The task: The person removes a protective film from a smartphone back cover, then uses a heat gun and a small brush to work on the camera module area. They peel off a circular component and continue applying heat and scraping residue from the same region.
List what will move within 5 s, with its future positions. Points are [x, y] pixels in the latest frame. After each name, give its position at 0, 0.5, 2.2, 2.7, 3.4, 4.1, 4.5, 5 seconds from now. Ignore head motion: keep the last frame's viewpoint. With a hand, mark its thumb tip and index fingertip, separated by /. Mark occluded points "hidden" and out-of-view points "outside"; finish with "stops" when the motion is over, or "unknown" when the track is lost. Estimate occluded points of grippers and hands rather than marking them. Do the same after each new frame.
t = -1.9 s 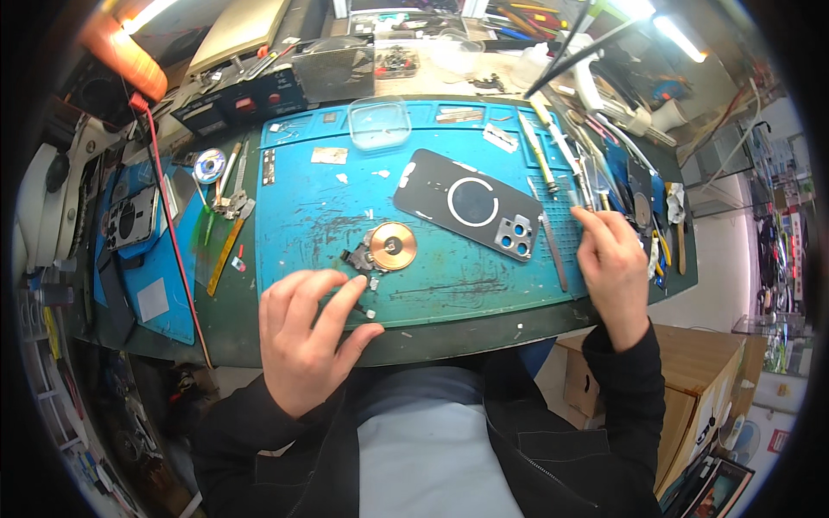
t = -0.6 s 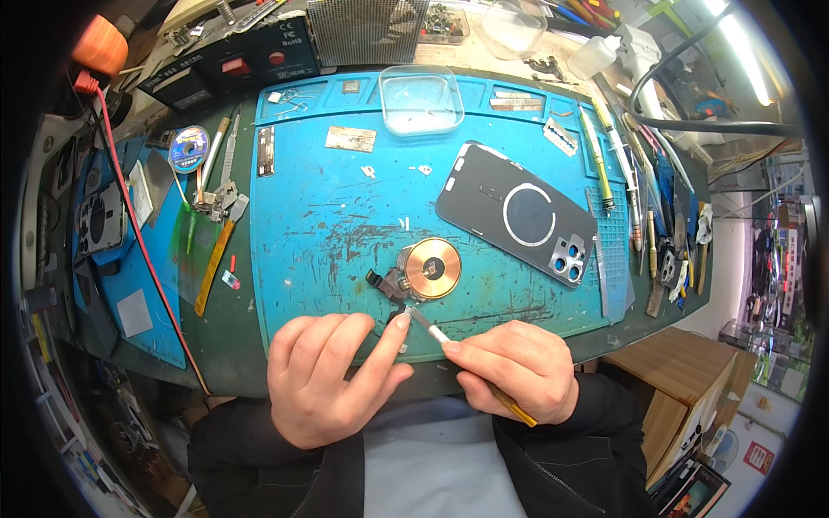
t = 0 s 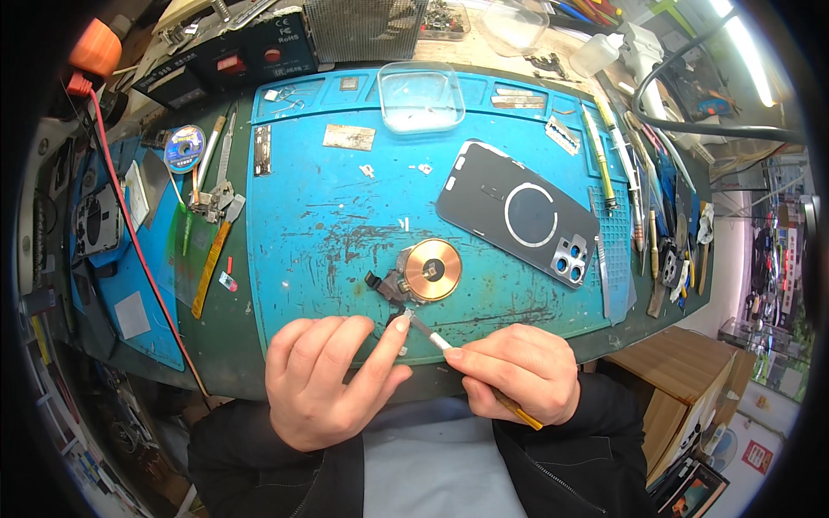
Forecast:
yellow-handled craft knife: [477, 372] [510, 373] [504, 357] [472, 365] [466, 370] stops
black hot air gun: hidden hidden hidden [196, 210] [235, 216] stops
left hand: [395, 362]/[395, 327] [261, 357]/[248, 347] unknown
right hand: [474, 369]/[453, 356] [504, 351]/[495, 352] [482, 358]/[487, 339] [460, 365]/[459, 352] [456, 370]/[456, 355] stops

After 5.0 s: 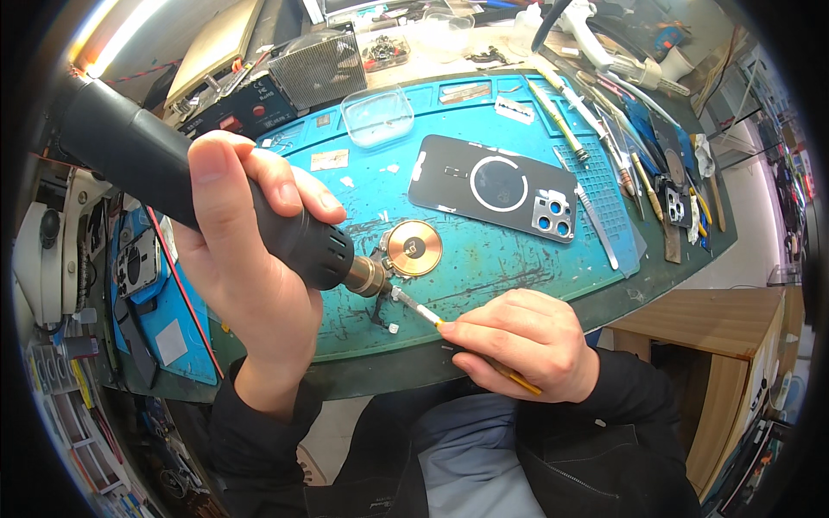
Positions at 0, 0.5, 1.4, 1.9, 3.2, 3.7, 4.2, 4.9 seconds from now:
yellow-handled craft knife: [469, 344] [470, 344] [506, 351] [638, 217] [640, 221] [509, 333] [498, 327] [538, 314]
right hand: [461, 354]/[452, 327] [462, 354]/[453, 327] [491, 349]/[492, 334] [633, 226]/[636, 204] [645, 232]/[647, 195] [492, 345]/[482, 315] [492, 331]/[467, 302] [527, 318]/[512, 285]

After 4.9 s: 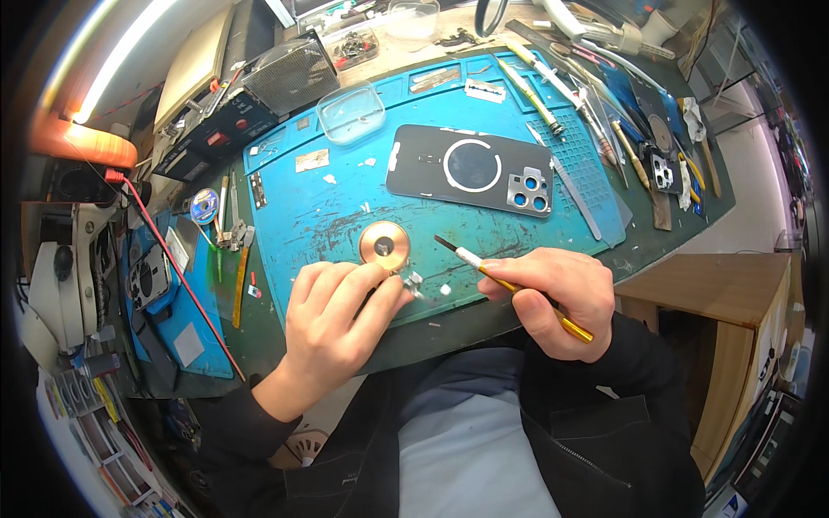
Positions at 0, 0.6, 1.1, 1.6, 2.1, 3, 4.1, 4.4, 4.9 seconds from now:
yellow-handled craft knife: [516, 289] [509, 306] [505, 311] stops
left hand: [401, 299]/[393, 279] [401, 320]/[404, 272] [410, 328]/[411, 278] [414, 333]/[410, 278] stops
right hand: [506, 293]/[488, 263] [492, 316]/[478, 288] [495, 317]/[477, 291] [489, 319]/[475, 290] [485, 320]/[473, 290] [487, 322]/[473, 294] [487, 327]/[478, 298] stops

